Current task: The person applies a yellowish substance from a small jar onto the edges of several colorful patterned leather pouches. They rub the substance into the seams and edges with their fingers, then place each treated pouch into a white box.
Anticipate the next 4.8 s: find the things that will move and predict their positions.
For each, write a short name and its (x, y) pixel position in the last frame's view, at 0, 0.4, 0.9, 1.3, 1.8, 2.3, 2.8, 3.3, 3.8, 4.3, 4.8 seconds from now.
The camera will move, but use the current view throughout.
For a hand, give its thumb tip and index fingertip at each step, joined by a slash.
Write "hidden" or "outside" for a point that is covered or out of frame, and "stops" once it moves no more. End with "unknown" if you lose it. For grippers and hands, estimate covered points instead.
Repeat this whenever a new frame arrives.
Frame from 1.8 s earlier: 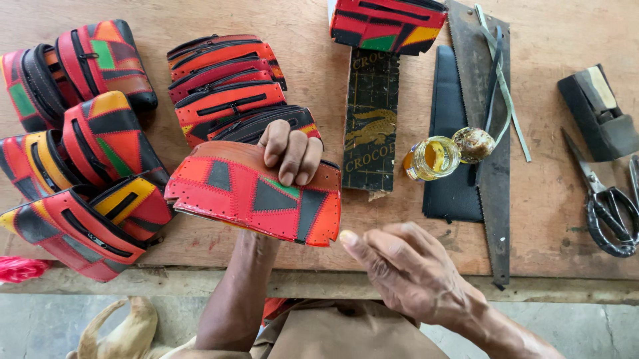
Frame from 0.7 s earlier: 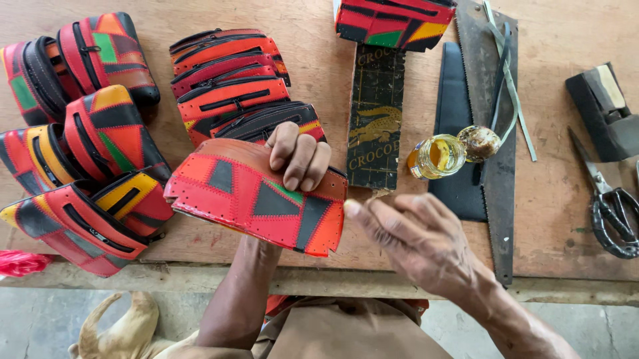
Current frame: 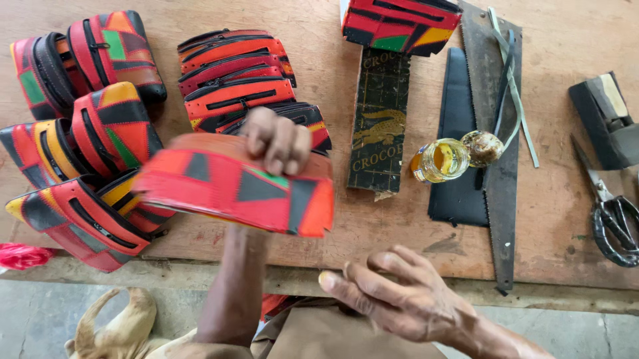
patchwork leather pouch: (238, 185) (265, 150) (420, 59) (428, 26) (426, 27) (416, 31) stops
patchwork leather pouch: (285, 122) (285, 122) (285, 122) (285, 122) (285, 122) (285, 122) (285, 122) (319, 158) (318, 186) (345, 199) (372, 175)
left hand: (230, 130)/(250, 145) (239, 156)/(217, 127) (397, 43)/(417, 24) (431, 5)/outside (432, 11)/outside outside (327, 135)/(327, 82) (293, 150)/(283, 144) (251, 181)/(315, 141) (313, 184)/(344, 139) (356, 176)/(360, 127)
right hand: (362, 288)/(334, 264) (370, 260)/(352, 236) (384, 255)/(364, 229) (408, 249)/(394, 215) (409, 250)/(397, 217) (413, 254)/(401, 219) (411, 247)/(405, 217) (466, 210)/(475, 166) (458, 203)/(464, 164) (519, 193)/(558, 154) (405, 253)/(430, 174)

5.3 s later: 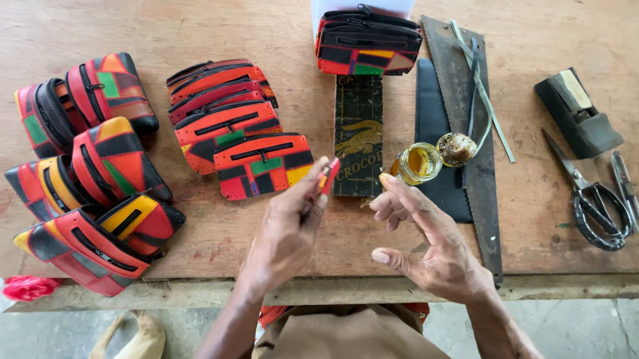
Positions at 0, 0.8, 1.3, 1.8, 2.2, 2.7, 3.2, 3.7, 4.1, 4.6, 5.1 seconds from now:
patchwork leather pouch: (319, 189) (334, 201) (338, 201) (336, 208) (335, 205) (338, 206) (345, 216) (343, 209) (341, 208) (348, 207) (345, 203)
left hand: (323, 204)/(321, 163) (330, 222)/(334, 158) (327, 215)/(334, 157) (330, 228)/(346, 167) (332, 224)/(347, 169) (337, 218)/(349, 168) (341, 222)/(348, 173) (341, 224)/(356, 170) (344, 221)/(353, 169) (333, 221)/(346, 161) (328, 220)/(342, 159)
right hand: (373, 260)/(388, 177) (366, 317)/(353, 230) (386, 310)/(353, 238) (369, 260)/(372, 196) (380, 233)/(376, 189) (431, 227)/(436, 182) (425, 202)/(423, 171) (462, 241)/(501, 181) (377, 282)/(370, 209) (377, 246)/(364, 219) (380, 241)/(353, 218)

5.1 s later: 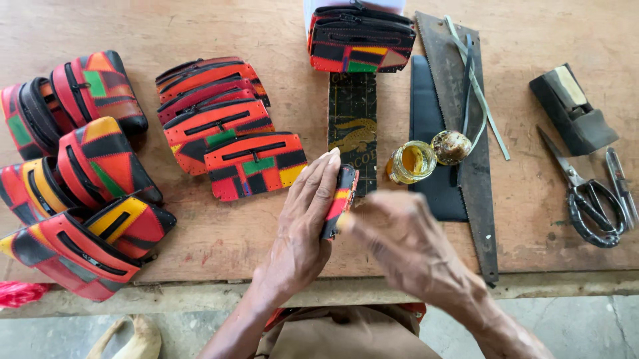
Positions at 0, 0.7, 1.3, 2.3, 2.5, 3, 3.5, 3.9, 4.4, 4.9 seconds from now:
patchwork leather pouch: (337, 202) (312, 202) (307, 199) (298, 190) (304, 187) (300, 245) (306, 254) (304, 249) (305, 248) (303, 241)
left hand: (321, 220)/(334, 159) (325, 218)/(347, 168) (326, 213)/(347, 165) (314, 203)/(335, 149) (312, 205)/(308, 169) (329, 248)/(338, 229) (343, 267)/(348, 249) (341, 258)/(349, 239) (337, 254)/(349, 235) (336, 245)/(343, 229)
right hand: (373, 241)/(346, 218) (391, 216)/(379, 191) (384, 238)/(372, 203) (388, 248)/(363, 231) (425, 206)/(432, 172) (397, 239)/(402, 194) (384, 257)/(367, 229) (392, 247)/(367, 233) (397, 244)/(370, 221) (383, 253)/(372, 233)

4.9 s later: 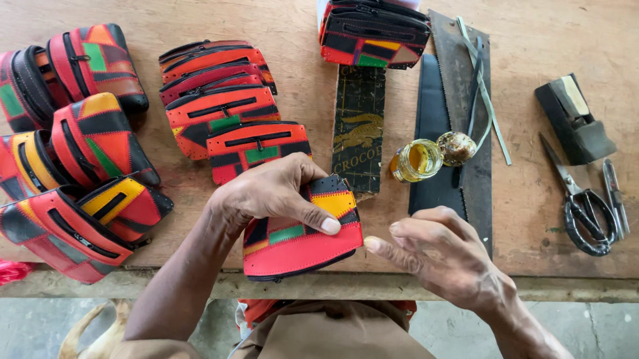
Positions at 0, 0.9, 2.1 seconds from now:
patchwork leather pouch: (302, 229) (307, 242) (329, 216)
left hand: (335, 234)/(342, 219) (344, 249)/(351, 236) (319, 217)/(320, 197)
right hand: (381, 244)/(373, 223) (400, 213)/(367, 188) (420, 200)/(428, 159)

